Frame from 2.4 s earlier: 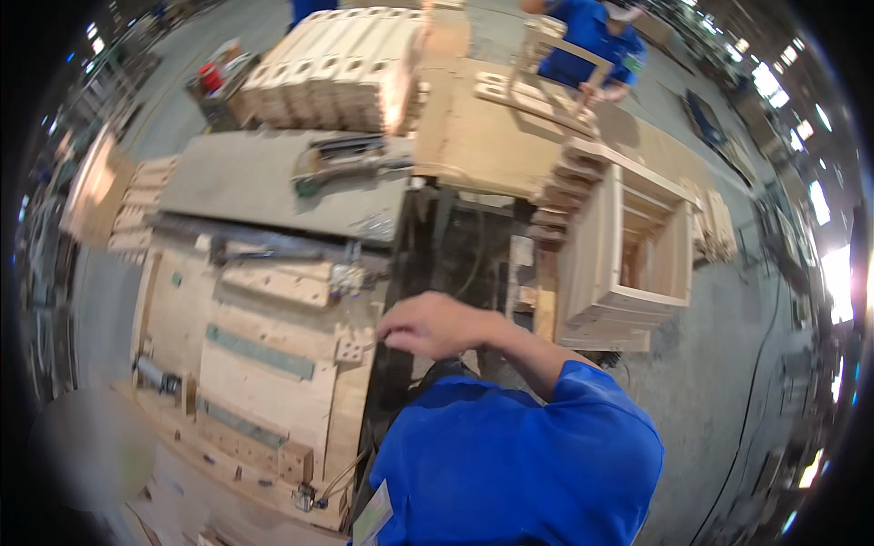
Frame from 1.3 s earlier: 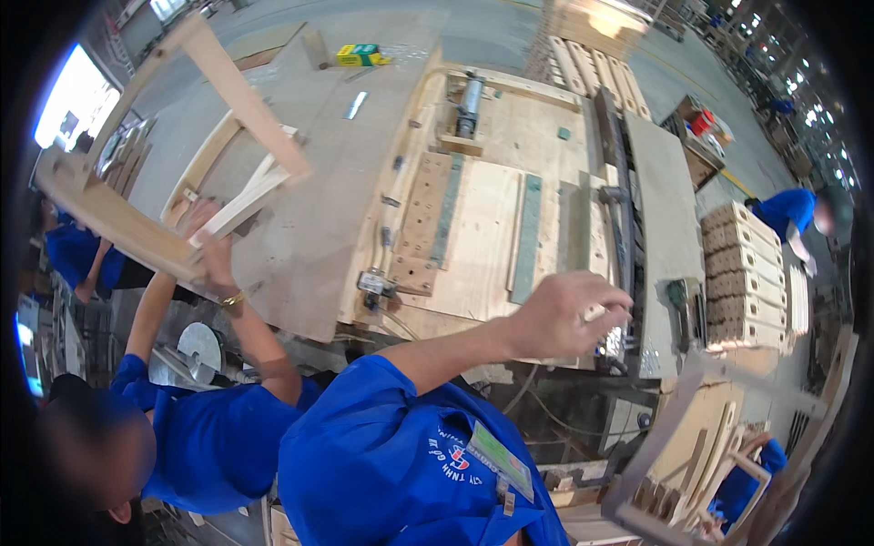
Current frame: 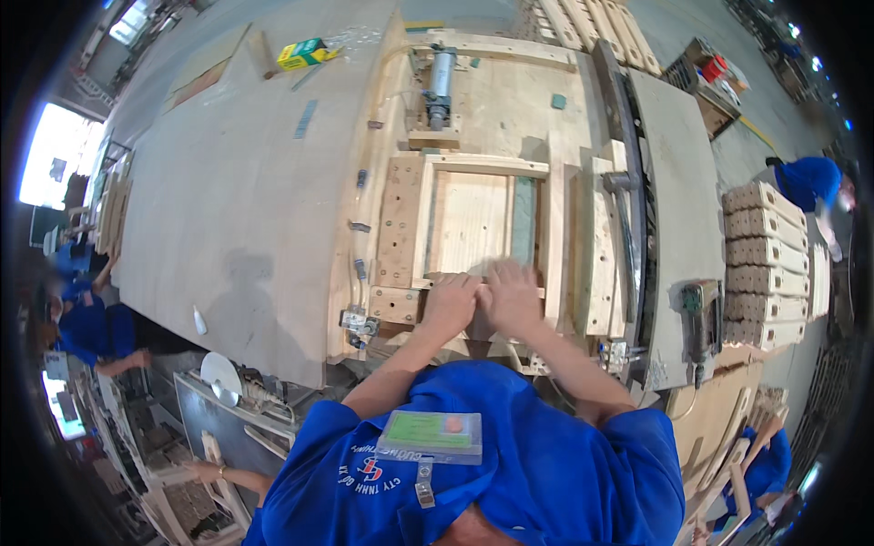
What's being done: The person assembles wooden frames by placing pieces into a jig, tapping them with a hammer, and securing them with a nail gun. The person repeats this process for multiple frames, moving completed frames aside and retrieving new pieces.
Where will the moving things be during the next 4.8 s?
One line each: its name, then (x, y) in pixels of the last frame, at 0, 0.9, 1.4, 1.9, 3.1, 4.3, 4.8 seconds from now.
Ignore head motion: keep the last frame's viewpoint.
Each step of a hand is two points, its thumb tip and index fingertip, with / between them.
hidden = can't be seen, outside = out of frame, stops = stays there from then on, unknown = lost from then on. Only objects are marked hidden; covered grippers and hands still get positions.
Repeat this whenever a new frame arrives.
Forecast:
dark mallet hammer: (625, 218) (625, 218) (608, 200) (565, 325) (534, 144) (584, 164) (593, 184)
left hand: (479, 295)/(477, 281) (497, 258)/(490, 256) (499, 257)/(493, 255) (503, 262)/(495, 261) (503, 260)/(494, 258) (497, 267)/(491, 260) (491, 267)/(485, 262)
right hand: (484, 285)/(500, 249) (628, 303)/(649, 285) (607, 235)/(605, 243) (567, 378)/(568, 368) (555, 193)/(550, 214) (583, 205)/(590, 210) (688, 314)/(710, 296)

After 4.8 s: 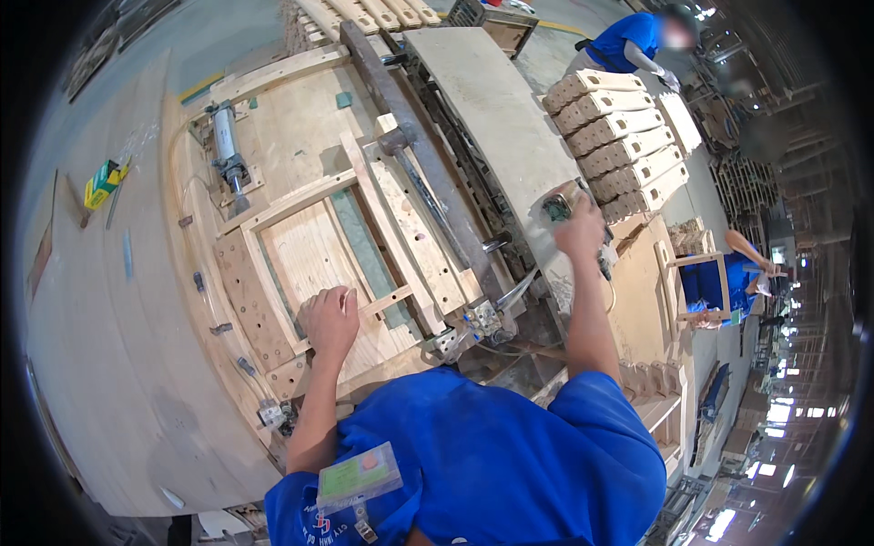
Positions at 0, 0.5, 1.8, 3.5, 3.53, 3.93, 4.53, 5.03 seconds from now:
green pneumatic nail gun: (576, 218) (555, 250) (374, 178) (291, 253) (304, 274) (318, 316) (376, 278) (571, 200)
left hand: (354, 292)/(347, 290) (420, 311)/(417, 304) (393, 204)/(393, 206) (347, 258)/(347, 258) (358, 271)/(358, 272) (370, 305)/(378, 304) (296, 379)/(289, 372) (313, 382)/(301, 374)
right hand: (564, 222)/(577, 195) (562, 248)/(564, 253) (380, 184)/(386, 185) (324, 269)/(310, 261) (333, 282)/(318, 275) (342, 329)/(329, 318) (419, 289)/(410, 277) (572, 209)/(581, 186)

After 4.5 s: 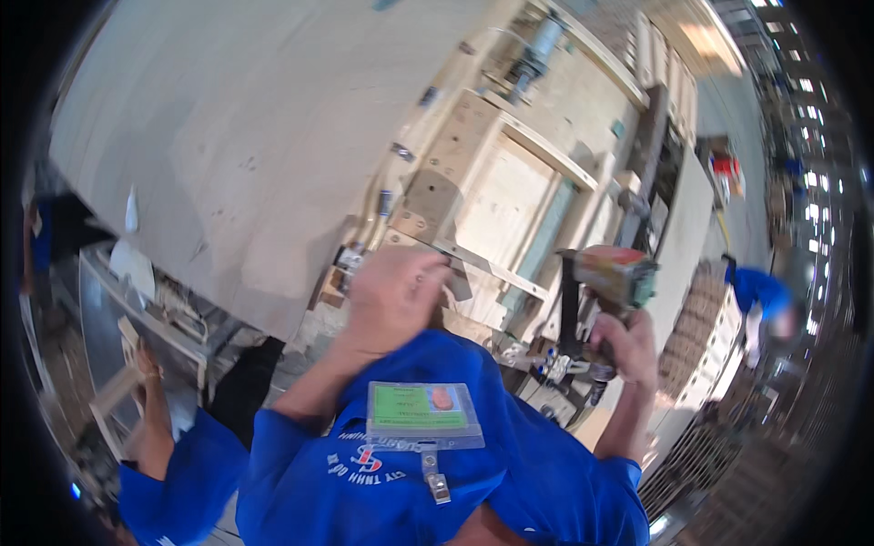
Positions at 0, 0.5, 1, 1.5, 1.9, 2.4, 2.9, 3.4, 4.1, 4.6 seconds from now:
wooden frame: (516, 207) (516, 207) (505, 203) (507, 199) (506, 201) (546, 190) outside (168, 75) hidden hidden
green pneumatic nail gun: (608, 289) (651, 341) (643, 346) stops
left hand: (439, 273)/(439, 260) (428, 284)/(422, 265) (484, 278)/(483, 258) (486, 275)/(487, 257) (489, 277)/(491, 261) (533, 285)/(534, 267) outside/(264, 14) (111, 125)/(133, 128) outside (599, 162)/(589, 143)
right hand: (597, 316)/(590, 299) (647, 347)/(663, 340) (579, 366)/(584, 351) (559, 356)/(559, 344) (552, 259)/(566, 250) (601, 248)/(603, 236) (659, 249)/(653, 223) (600, 273)/(601, 255) (571, 358)/(581, 336) outside

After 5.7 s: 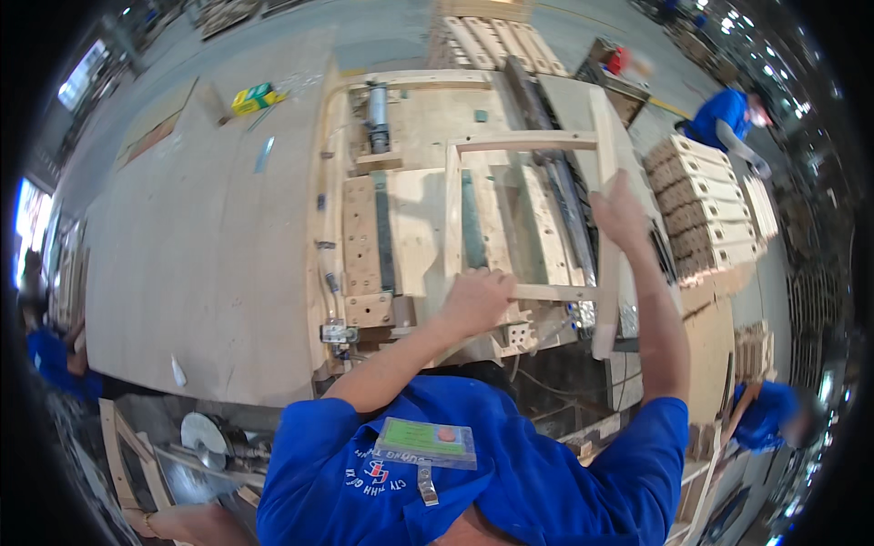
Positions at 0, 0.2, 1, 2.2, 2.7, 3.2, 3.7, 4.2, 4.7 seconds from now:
wooden frame: (530, 218) (465, 209) (439, 221) (440, 229) (436, 229) (439, 226) (431, 227) (443, 225) (439, 227)
dark mallet hammer: (567, 191) (567, 191) (567, 191) (534, 184) (726, 259) (599, 313) (538, 61) (430, 150) (505, 172)
left hand: (509, 303)/(508, 287) (457, 280)/(451, 270) (424, 300)/(419, 283) (443, 259)/(437, 258) (446, 262)/(439, 261) (454, 259)/(446, 261) (445, 262)/(435, 262) (452, 261)/(441, 264) (481, 272)/(479, 271)
right hand: (595, 192)/(618, 173) (520, 191)/(537, 175) (436, 286)/(445, 255) (530, 206)/(546, 200) (685, 268)/(641, 254) (556, 328)/(540, 329) (480, 110)/(471, 133) (431, 185)/(436, 191) (516, 198)/(524, 208)

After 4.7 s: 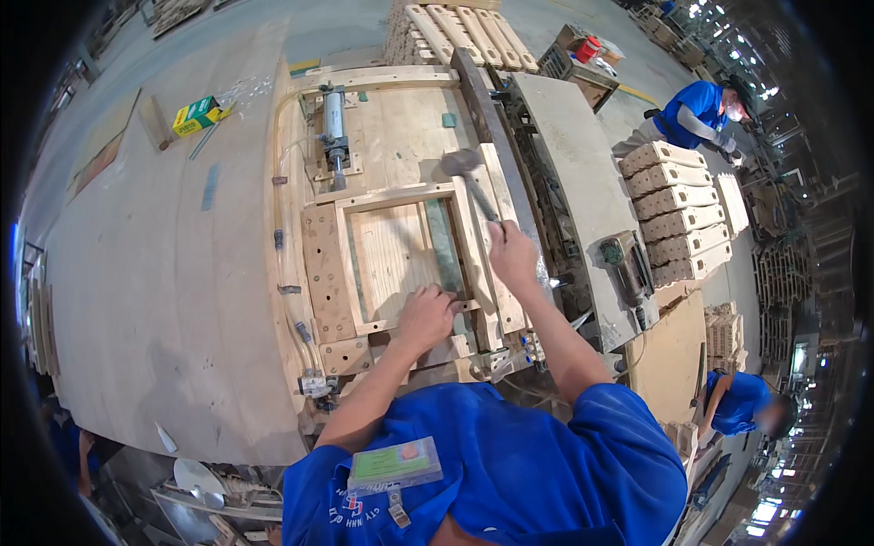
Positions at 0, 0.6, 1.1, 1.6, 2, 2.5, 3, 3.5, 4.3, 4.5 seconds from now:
dark mallet hammer: (477, 192) (517, 203) stops
green pneumatic nail gun: (627, 268) (619, 262) (633, 277) (514, 319) (507, 317) (480, 196) (473, 189) (410, 193) (384, 236) (400, 304)
left hand: (456, 303)/(453, 300) (460, 305)/(449, 309) (462, 312)/(456, 309) (507, 333)/(504, 340) (503, 333)/(505, 339) (479, 223)/(475, 232) (477, 221)/(472, 226) (428, 213)/(425, 213) (414, 246)/(414, 246) (429, 315)/(436, 312)
right hand: (490, 224)/(498, 231) (608, 273)/(621, 253) (625, 276)/(626, 284) (504, 335)/(504, 334) (499, 331)/(502, 326) (475, 206)/(479, 209) (467, 201)/(474, 205) (424, 211)/(432, 200) (402, 251)/(389, 237) (424, 320)/(388, 303)

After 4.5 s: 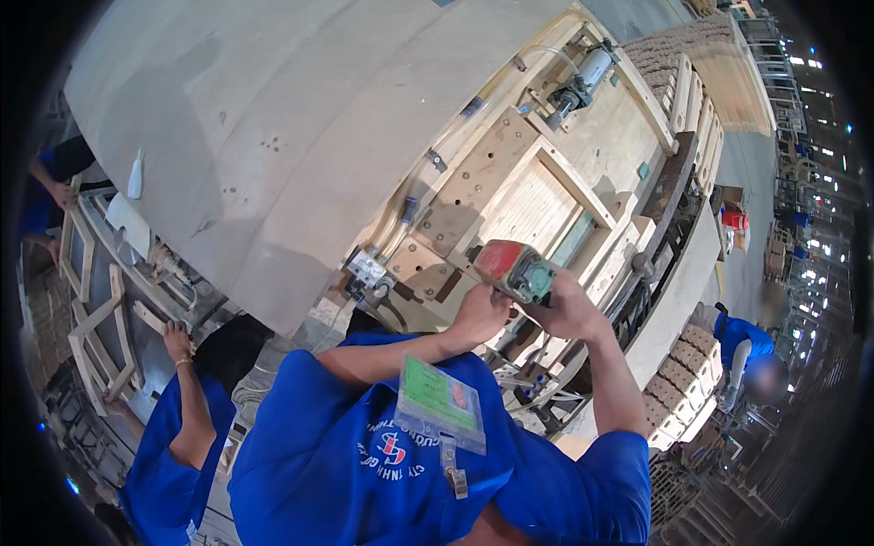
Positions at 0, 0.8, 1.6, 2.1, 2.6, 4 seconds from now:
wooden frame: (533, 229) (533, 229) (533, 229) (519, 221) (574, 266) hidden
green pneumatic nail gun: (516, 276) (521, 286) (633, 397) (630, 411) stops
left hand: (508, 294)/(510, 295) (496, 310)/(493, 307) (497, 305)/(506, 282) (493, 295)/(497, 276) (578, 321)/(581, 287) (442, 19)/(421, 24)
right hand: (521, 309)/(512, 268) (520, 316)/(527, 296) (623, 395)/(646, 396) (536, 402)/(533, 394) (638, 375)/(641, 363) (552, 476)/(557, 469)

